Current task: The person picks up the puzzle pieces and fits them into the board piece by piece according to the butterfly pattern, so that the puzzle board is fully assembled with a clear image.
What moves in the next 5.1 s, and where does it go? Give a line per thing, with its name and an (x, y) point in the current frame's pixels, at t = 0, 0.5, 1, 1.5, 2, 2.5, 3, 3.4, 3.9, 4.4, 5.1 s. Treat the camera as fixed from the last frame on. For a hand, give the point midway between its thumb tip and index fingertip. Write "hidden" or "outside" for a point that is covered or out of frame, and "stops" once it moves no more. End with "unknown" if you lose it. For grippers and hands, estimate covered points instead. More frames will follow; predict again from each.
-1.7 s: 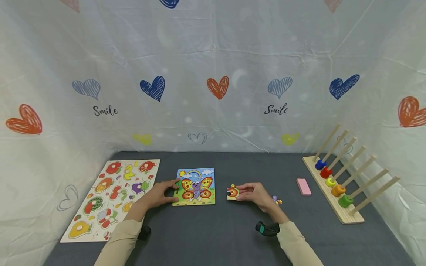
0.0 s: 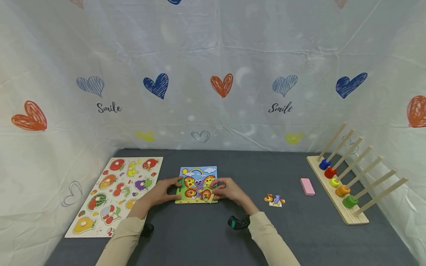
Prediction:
orange wing corner puzzle piece: (207, 195) (208, 195) (208, 195) (211, 193) (206, 192) (231, 191) (234, 194) (234, 195) (234, 195) (235, 194) (234, 191)
right hand: (210, 190) (208, 195) (207, 196) (213, 191) (208, 192) (230, 192) (236, 192) (234, 194) (234, 192) stops

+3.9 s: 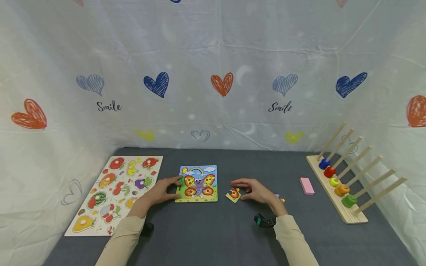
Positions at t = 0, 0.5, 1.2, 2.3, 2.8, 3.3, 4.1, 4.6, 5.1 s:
right hand: (234, 191) (234, 193) (235, 190) (230, 196) (232, 198) (232, 197) (257, 194) (277, 197) (276, 199)

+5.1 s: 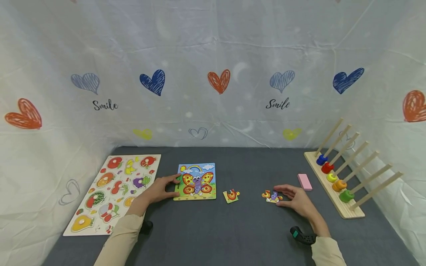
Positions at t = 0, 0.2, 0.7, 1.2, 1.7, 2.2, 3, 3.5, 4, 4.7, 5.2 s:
purple butterfly body puzzle piece: (272, 197) (273, 197) (269, 195) (247, 190) (222, 188) (200, 189) (196, 190) stops
right hand: (274, 196) (275, 196) (271, 193) (251, 188) (223, 186) (203, 187) (196, 189) (196, 188) (198, 187) (232, 194) (232, 190)

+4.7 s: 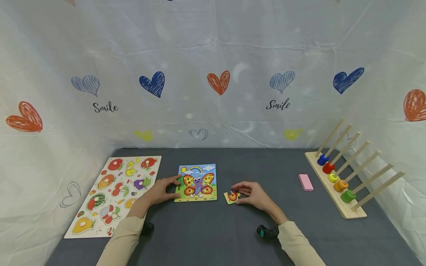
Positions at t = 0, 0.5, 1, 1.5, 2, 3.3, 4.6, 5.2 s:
orange wing corner puzzle piece: (232, 197) (231, 196) (231, 196) (231, 195) (233, 194) (237, 187) (209, 190) (207, 190)
right hand: (233, 195) (232, 191) (231, 194) (230, 190) (229, 188) (238, 190) (213, 191) (208, 190)

